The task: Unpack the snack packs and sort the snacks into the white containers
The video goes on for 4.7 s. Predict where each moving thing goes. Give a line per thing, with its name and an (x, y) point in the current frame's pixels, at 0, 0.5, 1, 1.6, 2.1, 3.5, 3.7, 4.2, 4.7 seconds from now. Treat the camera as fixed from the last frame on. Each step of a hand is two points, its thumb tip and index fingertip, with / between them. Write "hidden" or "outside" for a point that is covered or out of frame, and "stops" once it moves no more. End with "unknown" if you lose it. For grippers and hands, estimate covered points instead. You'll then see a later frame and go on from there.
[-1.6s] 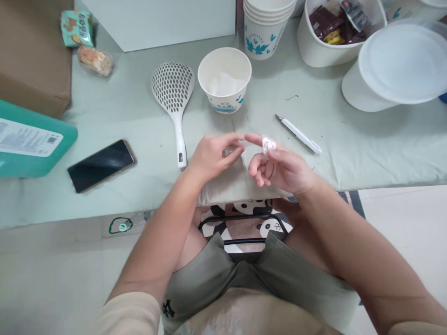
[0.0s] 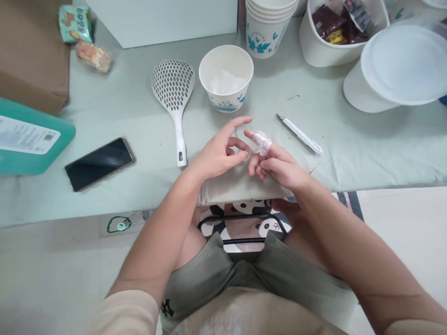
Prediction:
clear plastic wrapper: (263, 143) (262, 141) (264, 146) (253, 142) (251, 143) (231, 128) (227, 125) (208, 130) (234, 93)
left hand: (248, 156)/(254, 120) (251, 155)/(254, 132) (250, 158)/(269, 144) (252, 150)/(259, 136) (253, 148)/(248, 155) (242, 129)/(239, 136) (239, 125)/(233, 134) (217, 132)/(221, 139) (192, 127)/(194, 134)
right hand: (259, 167)/(238, 138) (250, 158)/(244, 147) (257, 144)/(254, 162) (263, 135)/(261, 151) (248, 144)/(249, 140) (230, 145)/(234, 128) (223, 130)/(226, 122) (202, 129)/(214, 134) (221, 83)/(230, 85)

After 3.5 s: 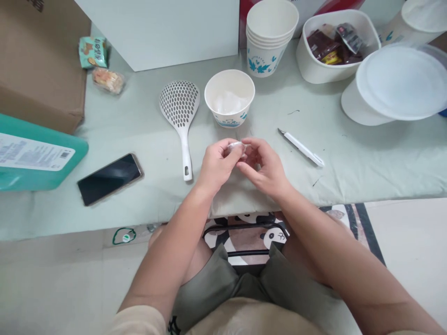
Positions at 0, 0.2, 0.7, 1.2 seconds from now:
clear plastic wrapper: (236, 145) (232, 143) (215, 148) (239, 114)
left hand: (247, 146)/(243, 152) (244, 144)/(238, 150) (224, 150)/(226, 155) (200, 145)/(201, 150)
right hand: (235, 161)/(239, 144) (229, 150)/(231, 139) (209, 149)/(220, 150) (227, 106)/(234, 106)

